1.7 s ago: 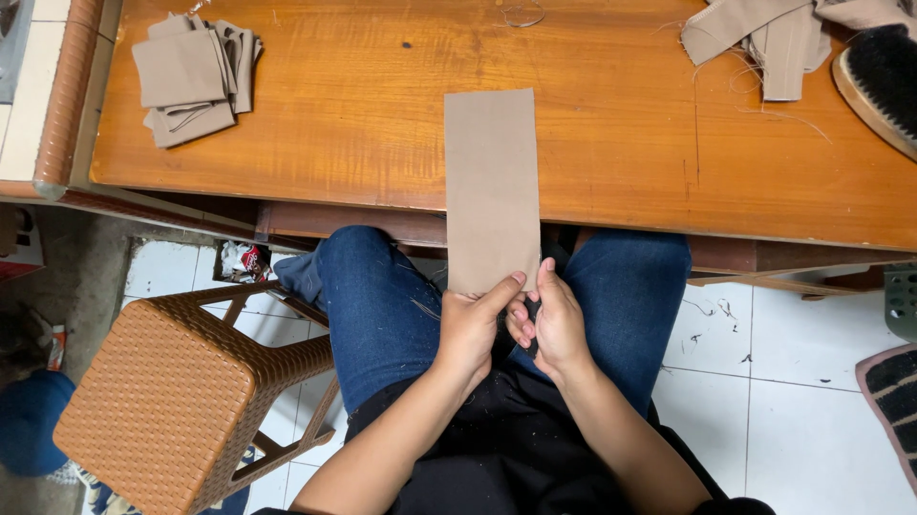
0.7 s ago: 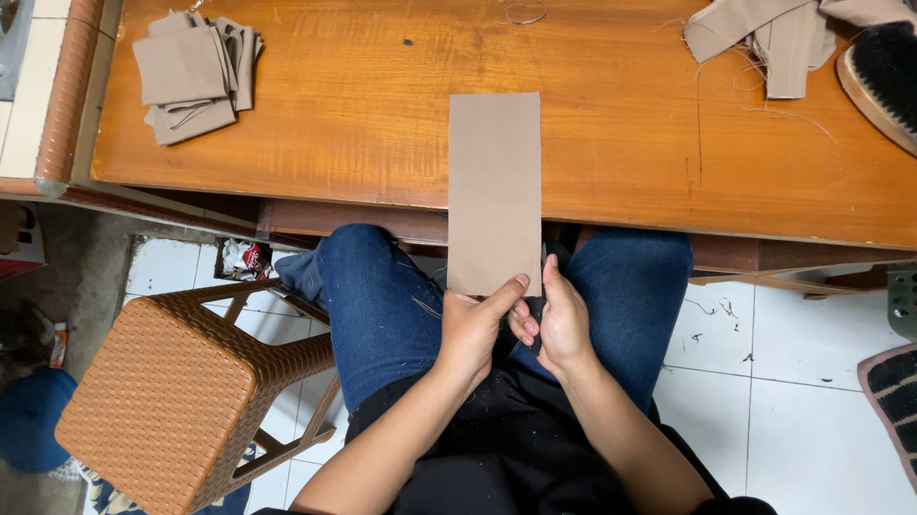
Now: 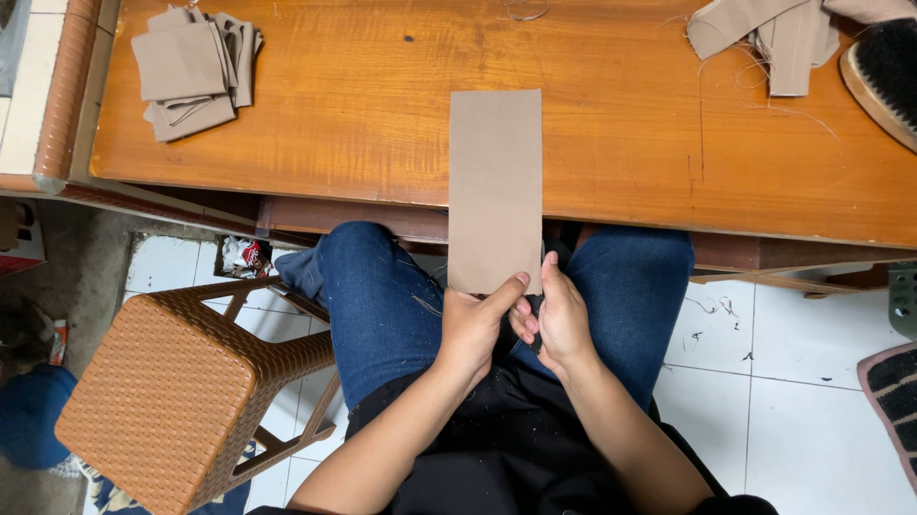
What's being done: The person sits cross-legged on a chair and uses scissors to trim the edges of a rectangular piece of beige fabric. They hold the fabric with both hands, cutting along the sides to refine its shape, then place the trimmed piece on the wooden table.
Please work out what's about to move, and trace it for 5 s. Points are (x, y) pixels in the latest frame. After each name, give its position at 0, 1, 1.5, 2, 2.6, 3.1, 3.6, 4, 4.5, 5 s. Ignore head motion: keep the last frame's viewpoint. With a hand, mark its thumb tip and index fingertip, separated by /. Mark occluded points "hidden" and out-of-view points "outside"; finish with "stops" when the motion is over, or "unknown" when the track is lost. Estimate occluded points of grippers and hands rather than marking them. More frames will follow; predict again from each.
left hand: (522, 277)/(517, 292) (524, 283)/(520, 296) (523, 282)/(519, 290) (521, 281)/(519, 292) (524, 283)/(520, 294) (522, 286)/(518, 295) (523, 289)/(521, 298) (524, 290)/(522, 299) (522, 290)/(524, 295) (504, 263)/(493, 256)
right hand: (550, 257)/(519, 284) (551, 256)/(515, 281) (552, 255)/(514, 278) (551, 256)/(511, 277) (555, 254)/(512, 275) (558, 256)/(513, 275) (554, 256)/(510, 278) (554, 258)/(511, 280) (555, 253)/(511, 272) (525, 269)/(520, 271)

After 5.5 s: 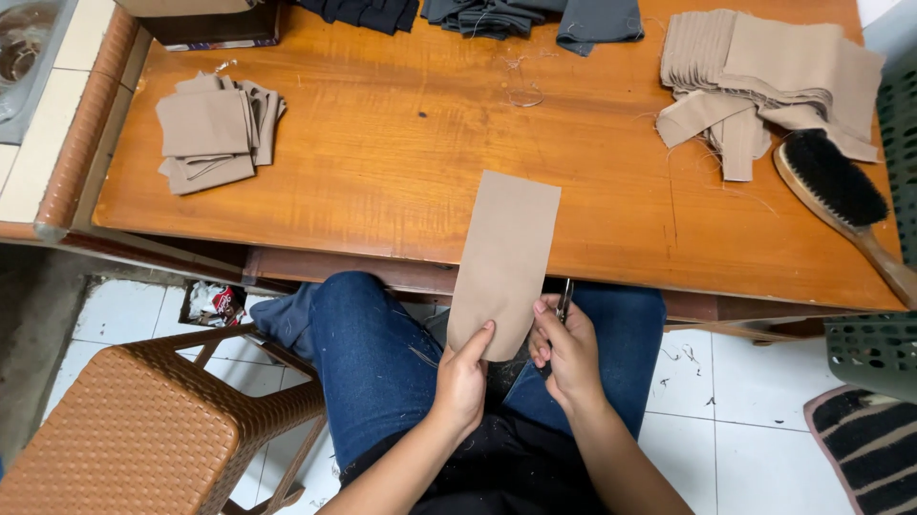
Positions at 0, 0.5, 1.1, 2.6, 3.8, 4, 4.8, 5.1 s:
rectangular beige fabric piece: (503, 265) (482, 263) (441, 234) (448, 182) (451, 179) (457, 170) (448, 175) (468, 193)
small black thread snips: (563, 309) (588, 304) (563, 302) (508, 184) (751, 221) (544, 219) (645, 217) (659, 244)
wooden brush with black bristles: (845, 209) (845, 209) (845, 209) (845, 209) (734, 180) (496, 240) (630, 180) (647, 211)
left hand: (490, 325)/(483, 302) (461, 319)/(463, 303) (430, 279)/(465, 276) (420, 213)/(415, 200) (441, 254)/(440, 209) (439, 253)/(434, 214) (411, 211)/(413, 192) (461, 182)/(421, 159)
right hand: (536, 303)/(536, 312) (560, 294)/(560, 299) (528, 296)/(543, 287) (470, 195)/(506, 169) (717, 216)/(724, 230) (515, 237)/(519, 247) (615, 217)/(654, 230) (635, 249)/(678, 262)

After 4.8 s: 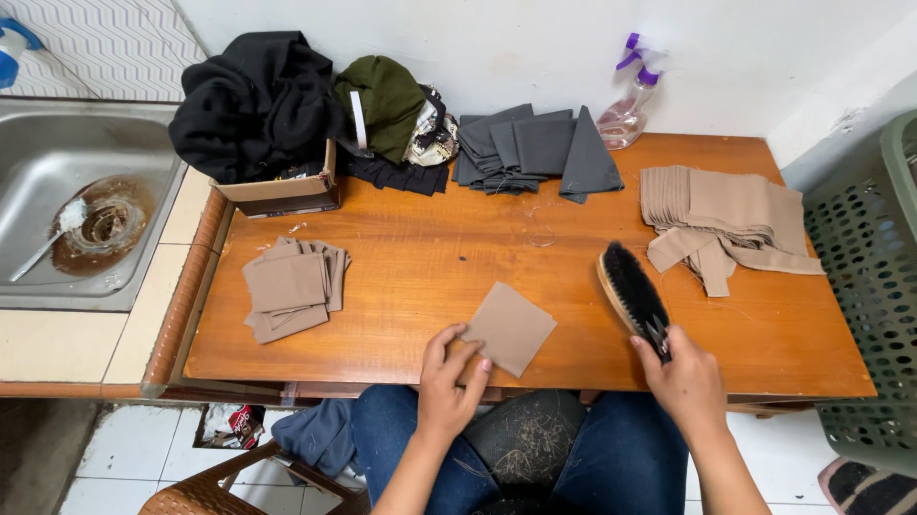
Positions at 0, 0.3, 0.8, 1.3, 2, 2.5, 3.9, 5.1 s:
rectangular beige fabric piece: (510, 329) (514, 330) (540, 368) (562, 408) (575, 418) (577, 422) (570, 428) (576, 437)
small black thread snips: (659, 342) (672, 360) (702, 369) (656, 387) (666, 399) (664, 400) (651, 400) (633, 408)
wooden brush with black bristles: (643, 315) (658, 335) (669, 332) (678, 337) stops
left hand: (485, 361)/(482, 342) (508, 322)/(473, 304) (520, 368)/(523, 343) (562, 413)/(554, 385) (569, 414)/(571, 394) (574, 420)/(575, 388) (574, 427)/(571, 395) (585, 435)/(579, 397)
right hand: (635, 343)/(668, 352) (653, 365)/(691, 375) (657, 357)/(693, 351) (591, 397)/(647, 402) (598, 410)/(650, 416) (597, 415)/(651, 418) (601, 414)/(643, 416) (585, 415)/(634, 420)

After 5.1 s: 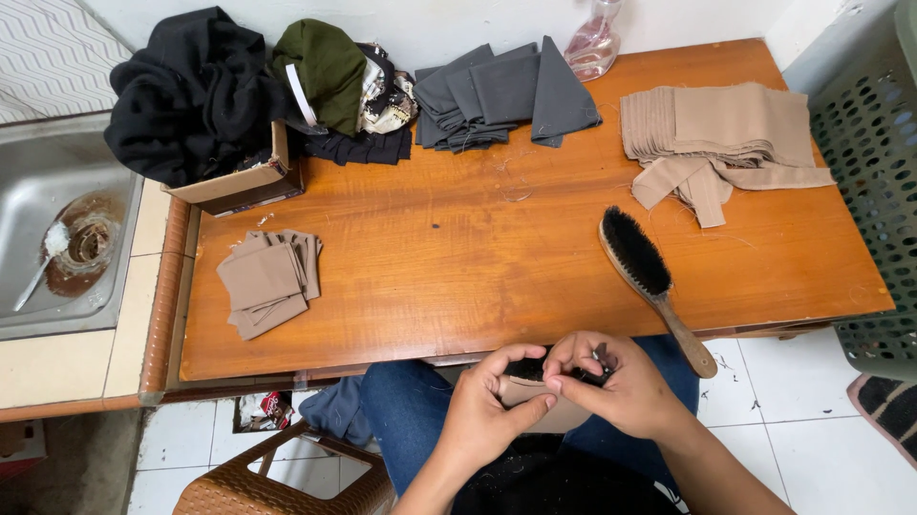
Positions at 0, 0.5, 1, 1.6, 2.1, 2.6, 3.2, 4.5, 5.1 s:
small black thread snips: (600, 365) (611, 352) (605, 353) (591, 354) (585, 354) (586, 358) (604, 363) (578, 378) (576, 380)
left hand: (555, 397)/(546, 359) (554, 399)/(547, 357) (557, 403)/(546, 352) (556, 409)/(538, 339) (555, 412)/(541, 341) (556, 413)/(544, 340) (548, 402)/(528, 333) (556, 397)/(537, 340) (558, 397)/(546, 349)
right hand: (553, 378)/(601, 378) (557, 361)/(605, 370) (552, 359)/(576, 374) (545, 359)/(583, 374) (543, 370)/(581, 370) (544, 373)/(583, 375) (562, 380)/(603, 378) (590, 358)/(620, 390) (586, 357)/(626, 388)

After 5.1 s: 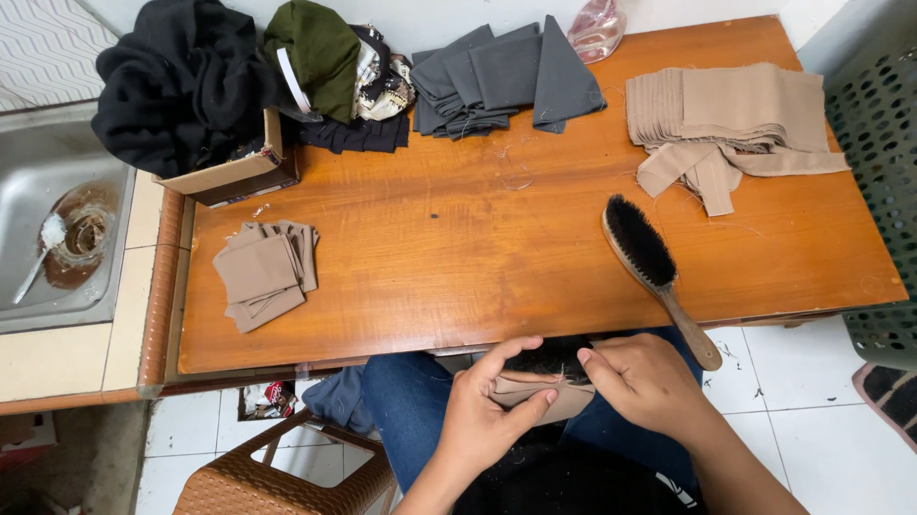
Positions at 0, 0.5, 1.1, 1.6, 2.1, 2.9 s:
rectangular beige fabric piece: (546, 396) (550, 410) stops

